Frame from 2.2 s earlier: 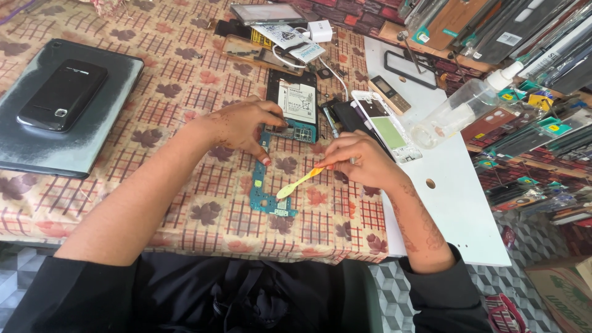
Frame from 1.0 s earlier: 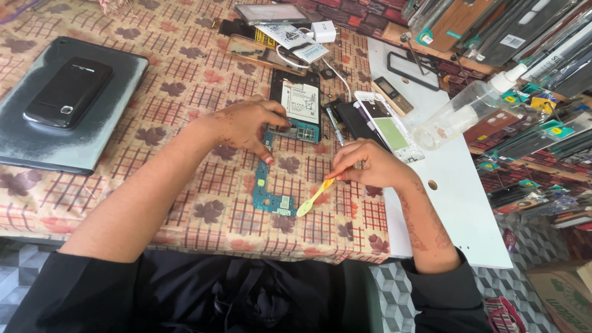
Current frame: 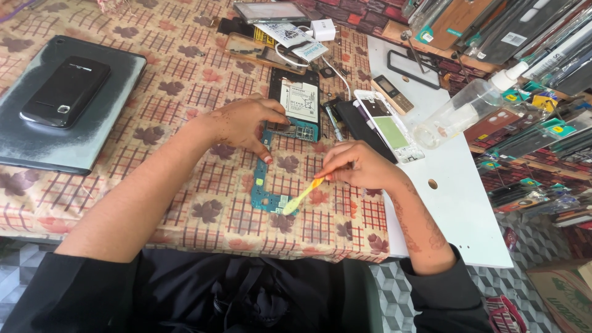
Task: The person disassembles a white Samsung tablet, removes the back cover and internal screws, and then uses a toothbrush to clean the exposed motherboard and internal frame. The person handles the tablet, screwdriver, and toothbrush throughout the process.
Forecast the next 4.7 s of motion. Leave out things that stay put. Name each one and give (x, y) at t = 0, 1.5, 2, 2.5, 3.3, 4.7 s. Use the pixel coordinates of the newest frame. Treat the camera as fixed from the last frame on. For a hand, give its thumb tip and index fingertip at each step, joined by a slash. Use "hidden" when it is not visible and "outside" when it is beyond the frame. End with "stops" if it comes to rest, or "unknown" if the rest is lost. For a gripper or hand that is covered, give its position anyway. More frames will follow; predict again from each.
yellow and orange toothbrush: (314, 185) (343, 109) (332, 115) (303, 167) (305, 174) (288, 221)
teal U-shaped motherboard: (263, 162) (308, 137) (299, 148) (295, 160) stops
left hand: (265, 165)/(284, 124) (270, 122)/(287, 106) (256, 129)/(280, 122) (262, 167)/(276, 143) (260, 180)/(278, 154) (259, 178)/(279, 154)
right hand: (330, 181)/(317, 176) (354, 121)/(351, 115) (346, 128)/(342, 125) (319, 171)/(310, 159) (319, 174)/(311, 163) (285, 203)/(287, 176)

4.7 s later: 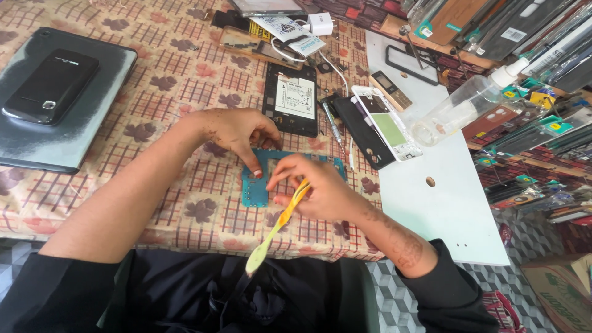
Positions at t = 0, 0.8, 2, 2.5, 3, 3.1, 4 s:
yellow and orange toothbrush: (283, 219) (280, 220) (281, 243) (284, 238) (293, 175) (292, 171) (273, 188)
left hand: (255, 176)/(275, 152) (257, 178)/(273, 155) (244, 186)/(281, 151) (241, 187)/(282, 147) (244, 190)/(278, 153) (244, 189)/(278, 152) (253, 184)/(275, 157)
right hand: (280, 201)/(283, 174) (277, 205)/(277, 191) (273, 214)/(267, 206) (274, 213)/(268, 203) (293, 186)/(289, 169) (298, 174)/(287, 163) (292, 186)/(276, 180)

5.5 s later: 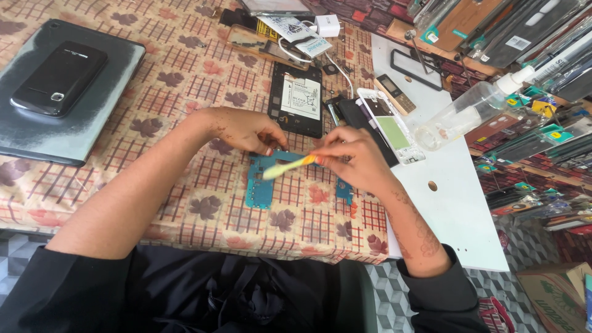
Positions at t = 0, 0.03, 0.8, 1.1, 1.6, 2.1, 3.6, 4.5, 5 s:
yellow and orange toothbrush: (304, 161) (307, 155) (288, 170) (298, 166) (291, 160) (300, 156) (322, 153) (347, 156) (327, 150)
teal U-shaped motherboard: (295, 158) (296, 159) (295, 162) (294, 162) (295, 164) (295, 163) (294, 163) (289, 158) (284, 154)
left hand: (271, 157)/(284, 152) (270, 156)/(284, 151) (266, 155)/(281, 155) (266, 155)/(281, 153) (264, 154)/(278, 148) (261, 153)/(278, 151) (255, 181)/(283, 148) (265, 164)/(277, 149) (269, 162)/(270, 148)
right hand: (315, 161)/(308, 154) (318, 159)/(310, 150) (300, 172)/(293, 161) (311, 167)/(303, 156) (311, 164)/(297, 153) (324, 158)/(308, 150) (340, 156)/(329, 146) (360, 159)/(352, 149) (338, 153)/(332, 145)

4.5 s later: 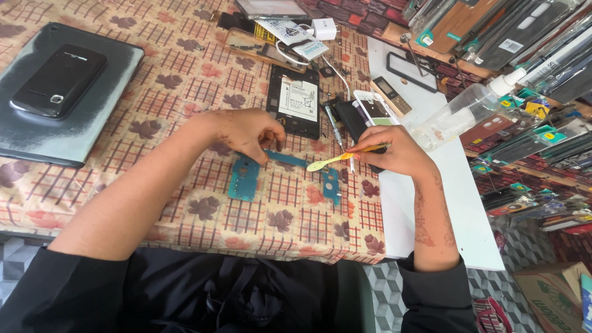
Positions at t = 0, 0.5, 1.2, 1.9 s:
yellow and orange toothbrush: (344, 157) (324, 152) (341, 159) (358, 153)
right hand: (357, 161)/(350, 150) (335, 154)/(330, 147) (354, 161)/(347, 154) (369, 155)/(365, 148)

